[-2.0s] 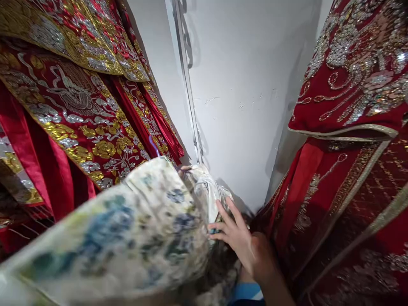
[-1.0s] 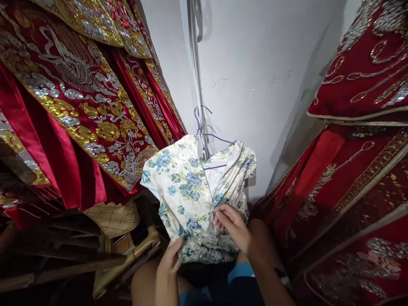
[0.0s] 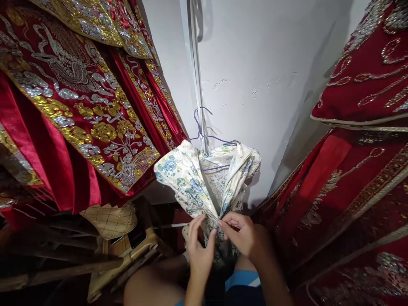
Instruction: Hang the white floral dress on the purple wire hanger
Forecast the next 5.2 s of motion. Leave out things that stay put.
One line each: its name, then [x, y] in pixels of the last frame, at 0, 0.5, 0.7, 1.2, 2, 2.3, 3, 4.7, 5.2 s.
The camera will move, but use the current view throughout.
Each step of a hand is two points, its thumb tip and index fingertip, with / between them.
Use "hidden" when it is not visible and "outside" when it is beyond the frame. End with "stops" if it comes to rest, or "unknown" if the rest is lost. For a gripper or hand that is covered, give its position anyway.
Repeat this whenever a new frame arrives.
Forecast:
white floral dress: [209, 191] [209, 189] [201, 191] [205, 196] [215, 209] [224, 243] [221, 251] [218, 206] [210, 206]
purple wire hanger: [208, 149] [208, 149] [208, 149] [208, 149] [208, 149] [208, 149] [208, 149] [209, 144] [198, 144]
left hand: [207, 230]/[201, 220] [218, 219]/[221, 223] [214, 215]/[218, 215] [196, 144]/[199, 148] [181, 205]/[186, 203] [242, 222]/[246, 229] [199, 255]/[194, 264] [184, 159]/[180, 167] [167, 156]/[163, 149]
right hand: [217, 223]/[222, 235] [204, 149]/[208, 155] [207, 139]/[209, 146] [204, 158]/[211, 166] [223, 224]/[231, 237] unknown

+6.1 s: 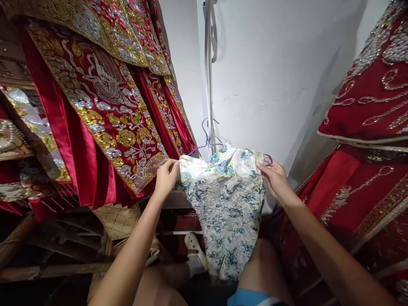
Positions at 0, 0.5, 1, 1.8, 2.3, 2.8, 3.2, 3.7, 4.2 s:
white floral dress: [224, 206] [220, 205] [208, 208] [213, 190] [156, 250] [214, 202] [213, 211] [204, 203] [204, 201]
purple wire hanger: [215, 150] [213, 150] [213, 150] [185, 159] [203, 155] [226, 150] [208, 157] stops
left hand: [178, 163]/[180, 167] [174, 163]/[175, 168] [174, 164]/[174, 171] [177, 169]/[174, 176] unknown
right hand: [259, 163]/[263, 163] [270, 180]/[272, 187] [249, 160]/[248, 160] [260, 148]/[248, 150] [214, 201]/[209, 193] [269, 168]/[264, 169] [263, 171]/[253, 170] [228, 221]/[227, 229] [218, 226]/[220, 229]

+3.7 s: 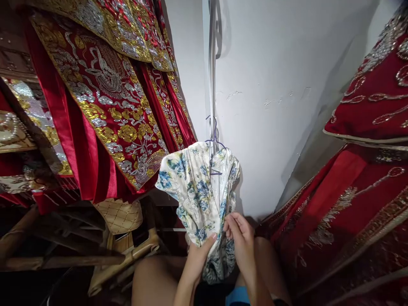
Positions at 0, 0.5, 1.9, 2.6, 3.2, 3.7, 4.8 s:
white floral dress: [204, 200] [204, 198] [202, 201] [208, 195] [206, 200] [212, 197] [209, 199]
left hand: [214, 232]/[207, 218] [214, 235]/[207, 220] [181, 230]/[169, 226] [218, 232]/[218, 233] [219, 242]/[212, 259] [219, 247]/[211, 263] [217, 160]/[221, 155]
right hand: [228, 218]/[226, 226] [218, 222]/[219, 226] [224, 229]/[222, 233] [223, 222]/[221, 225] [222, 187]/[222, 190] [220, 159]/[220, 162] [225, 162]/[225, 164]

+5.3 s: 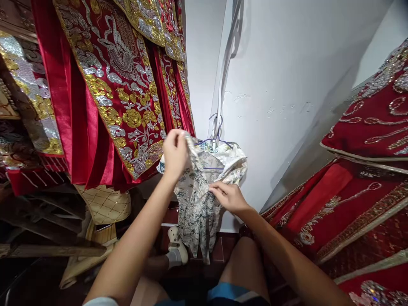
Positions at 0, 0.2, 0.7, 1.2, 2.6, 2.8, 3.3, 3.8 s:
white floral dress: [201, 189] [202, 191] [219, 202] [219, 231] [218, 249] [198, 248] [194, 211] [200, 205]
purple wire hanger: [214, 150] [214, 150] [214, 150] [214, 150] [214, 150] [214, 150] [214, 150] [230, 153]
left hand: [183, 134]/[186, 138] [152, 146]/[156, 152] [180, 192]/[181, 196] [193, 204]/[193, 205] [190, 259]/[188, 261] [172, 241]/[169, 241] [157, 196]/[163, 198] [172, 160]/[174, 168]
right hand: [211, 189]/[209, 190] [203, 198]/[203, 201] [232, 206]/[229, 210] [243, 215]/[241, 219] [233, 233]/[230, 219] [233, 222]/[239, 217] [220, 171]/[218, 173] [233, 174]/[238, 178]

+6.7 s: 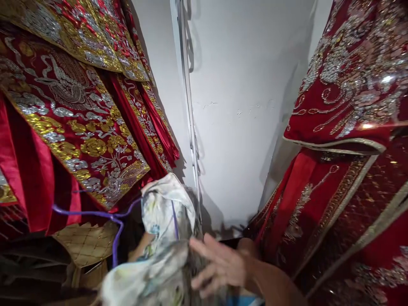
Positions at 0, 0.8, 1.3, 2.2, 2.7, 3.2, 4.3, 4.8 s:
white floral dress: [159, 251] [185, 225] [194, 216] [194, 204] [198, 209] [198, 217] [183, 206] [198, 229]
right hand: [244, 287]/[205, 236] [250, 235]/[236, 222] [197, 229]/[200, 234] [202, 244]/[203, 252] [199, 178]/[202, 182] [203, 166]/[204, 170] [207, 221]/[215, 232] [205, 241]/[208, 250]

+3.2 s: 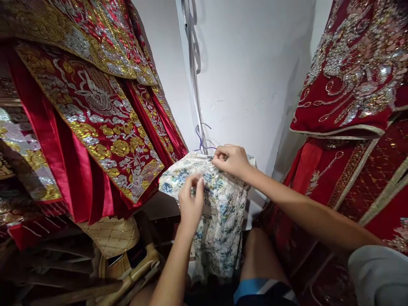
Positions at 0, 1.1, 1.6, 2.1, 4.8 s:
white floral dress: [215, 204] [199, 197] [215, 215] [228, 251] [223, 193]
right hand: [216, 159]/[218, 163] [222, 208]/[230, 218] [221, 226]/[224, 234] unknown

